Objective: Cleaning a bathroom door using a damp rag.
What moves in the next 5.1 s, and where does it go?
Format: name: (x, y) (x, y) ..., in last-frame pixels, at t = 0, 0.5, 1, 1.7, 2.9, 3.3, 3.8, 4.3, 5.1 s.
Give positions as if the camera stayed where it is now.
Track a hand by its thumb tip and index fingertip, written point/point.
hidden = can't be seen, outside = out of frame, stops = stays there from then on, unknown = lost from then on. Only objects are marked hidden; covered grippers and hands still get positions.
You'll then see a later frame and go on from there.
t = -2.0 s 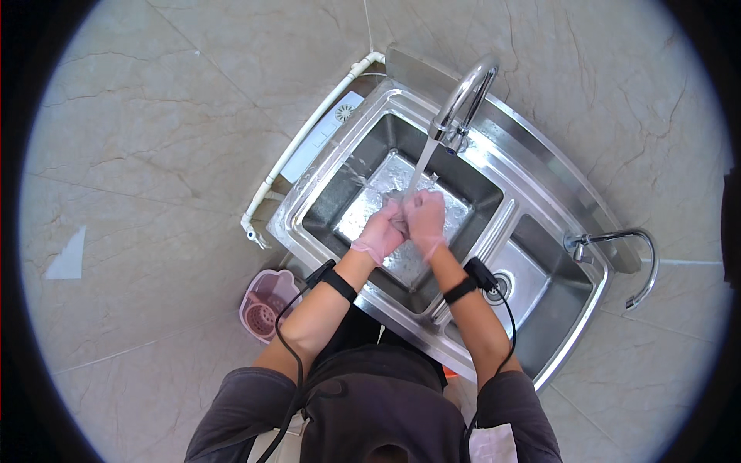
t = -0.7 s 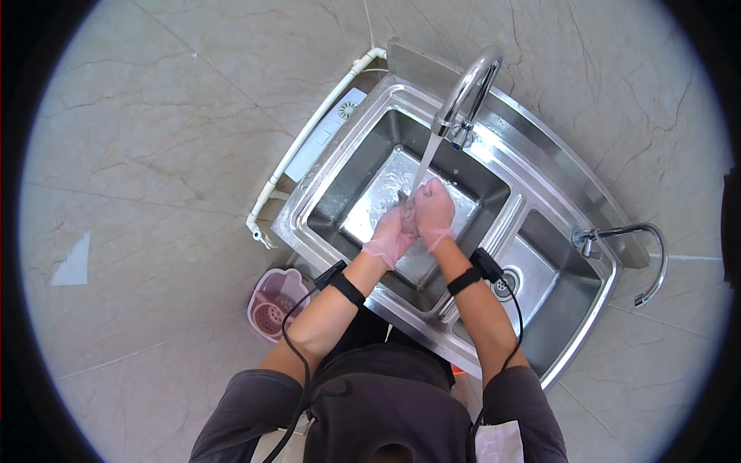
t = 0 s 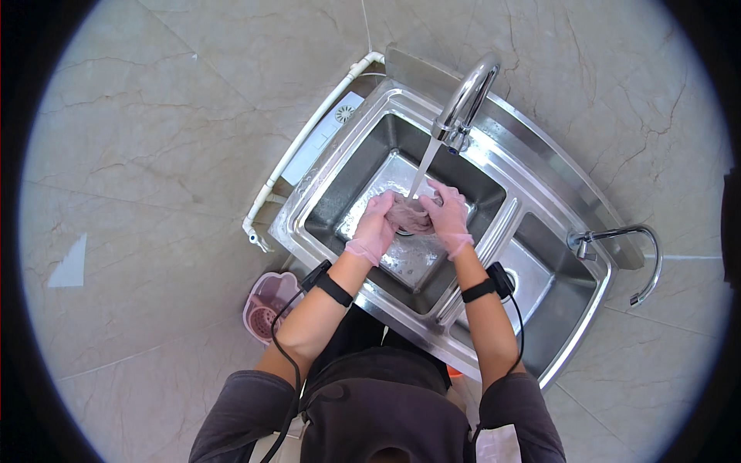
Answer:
grey-pink cleaning rag: (409, 215) (416, 228) (403, 221) (410, 226) (427, 240) (416, 242) (416, 232) (416, 255) (415, 216)
left hand: (394, 195)/(407, 196) (389, 204)/(412, 211) (385, 213)/(403, 209) (376, 215)/(410, 211) (421, 238)/(441, 232) (434, 257)/(434, 248) (422, 245)/(414, 238) (429, 247)/(438, 256) (436, 218)/(422, 217)
right hand: (427, 205)/(433, 202) (377, 235)/(387, 216) (438, 146)/(460, 144) (442, 204)/(415, 204) (441, 197)/(424, 196) (400, 228)/(409, 230) (413, 215)/(414, 216) (411, 207)/(403, 213) (397, 194)/(402, 195)

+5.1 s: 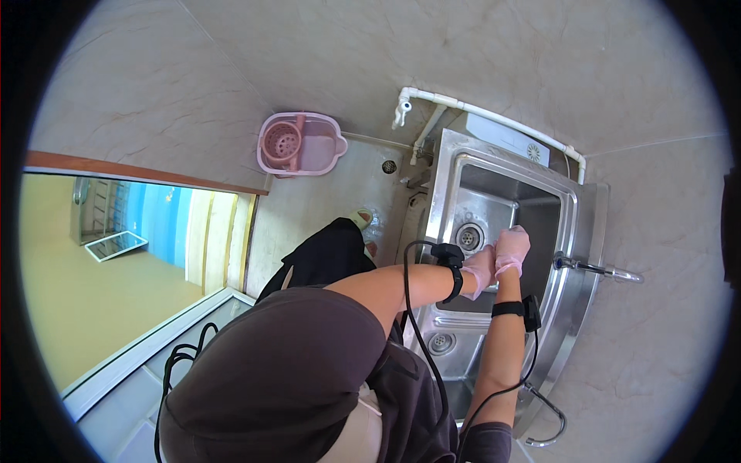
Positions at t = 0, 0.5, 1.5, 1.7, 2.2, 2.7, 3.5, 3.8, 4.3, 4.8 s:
grey-pink cleaning rag: (494, 251) (486, 251) (523, 291) (511, 275) (495, 258) (288, 204) (179, 278) (152, 252) (123, 225) (138, 191)
left hand: (505, 270)/(494, 257) (485, 282)/(476, 277) (523, 319)/(510, 317) (511, 299)/(509, 290) (483, 272)/(477, 260) (284, 228)/(293, 207) (189, 275)/(190, 279) (160, 248)/(161, 252) (128, 221)/(132, 226) (137, 201)/(139, 201)
right hand: (506, 229)/(504, 232) (512, 262)/(508, 263) (529, 250)/(535, 259) (515, 242)/(519, 249) (515, 233)/(510, 233) (435, 184)/(439, 182) (210, 168)/(218, 154) (218, 178)/(218, 162) (211, 216)/(218, 212) (140, 202)/(148, 187)

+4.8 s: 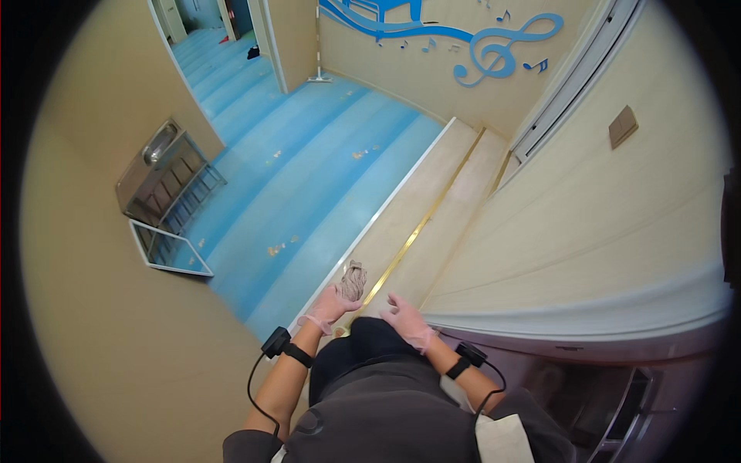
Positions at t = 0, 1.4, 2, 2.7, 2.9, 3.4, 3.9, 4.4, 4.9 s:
grey-pink cleaning rag: (353, 281) (449, 124) (497, 109) (546, 93) (545, 116) (575, 130) (602, 129) (645, 105) (669, 97)
left hand: (356, 302)/(340, 293) (437, 113)/(445, 119) (495, 105)/(499, 101) (542, 79)/(549, 91) (535, 108)/(545, 113) (564, 112)/(564, 115) (594, 111)/(596, 116) (587, 123)/(588, 127) (585, 115)/(586, 116)
right hand: (381, 315)/(390, 295) (457, 131)/(460, 125) (482, 112)/(494, 112) (556, 101)/(554, 102) (557, 120)/(557, 127) (579, 142)/(582, 146) (616, 143)/(616, 141) (625, 93)/(636, 89) (668, 93)/(675, 94)

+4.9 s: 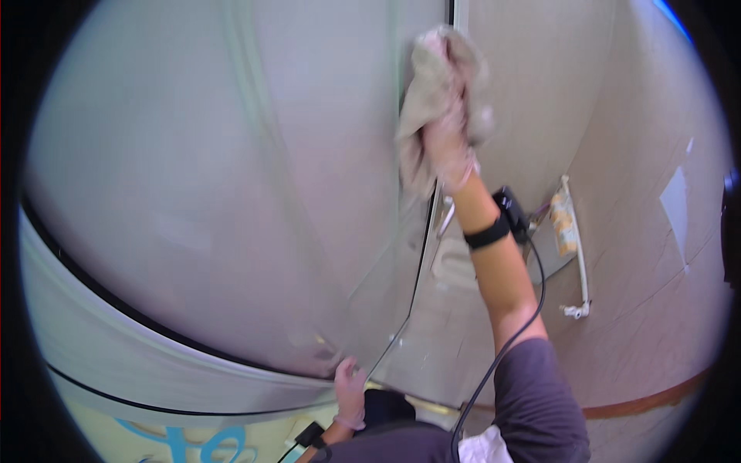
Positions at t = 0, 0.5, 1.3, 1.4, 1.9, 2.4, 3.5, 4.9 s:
grey-pink cleaning rag: (438, 98) (319, 306) (341, 59) (323, 32) outside (249, 66) hidden hidden
left hand: (363, 372)/(354, 359) (355, 372)/(347, 360) (333, 344)/(316, 349) (327, 337)/(308, 343) (310, 240)/(288, 237) (287, 265)/(266, 258) (275, 277)/(272, 273) (282, 338)/(276, 333)
right hand: (427, 86)/(427, 49) (297, 324)/(300, 287) (304, 113)/(287, 77) (282, 72)/(264, 25) outside (225, 4)/(181, 33) unknown

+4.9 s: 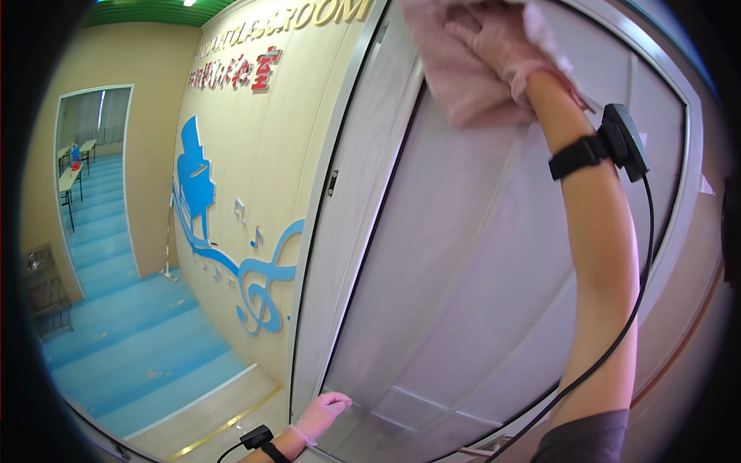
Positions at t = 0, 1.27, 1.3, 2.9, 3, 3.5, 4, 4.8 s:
grey-pink cleaning rag: (486, 64) (390, 398) (391, 386) (337, 383) (388, 413) (368, 398) (448, 429) (430, 434)
left hand: (343, 408)/(347, 404) (290, 395)/(286, 385) (290, 395)/(285, 385) (280, 458)/(275, 452) (279, 460)/(275, 453) outside/(304, 462) outside outside
right hand: (443, 18)/outside (366, 378)/(366, 358) (368, 365)/(370, 345) (357, 393)/(354, 379) (390, 417)/(389, 404) (395, 418)/(401, 409) (449, 451)/(456, 443) (384, 444)/(385, 437)

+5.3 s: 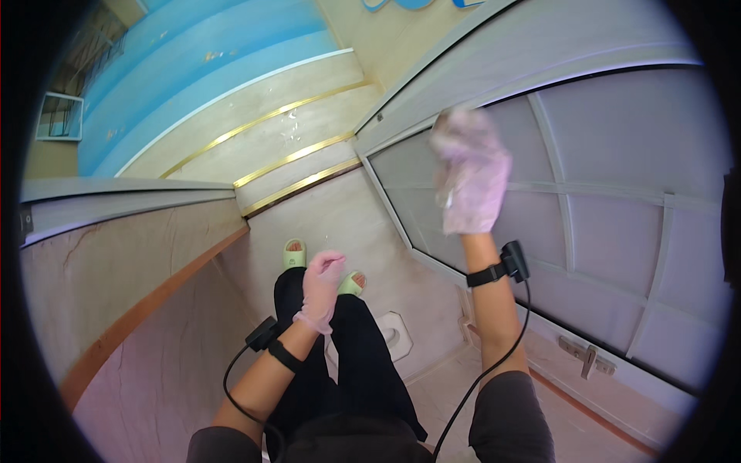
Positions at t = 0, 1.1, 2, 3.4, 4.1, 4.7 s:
grey-pink cleaning rag: (471, 168) (392, 169) (446, 244) (552, 391) (586, 428) hidden
white-framed frosted glass door: (556, 208) (556, 208) (556, 208) (603, 171) (612, 100) hidden
left hand: (344, 262)/(345, 256) (331, 252)/(332, 247) (322, 263)/(325, 259) (583, 429)/(598, 418) outside/(485, 458) unknown
right hand: (463, 152)/(464, 130) (400, 143)/(392, 140) (436, 233)/(432, 229) (593, 377)/(589, 366) (608, 416)/(623, 404) unknown

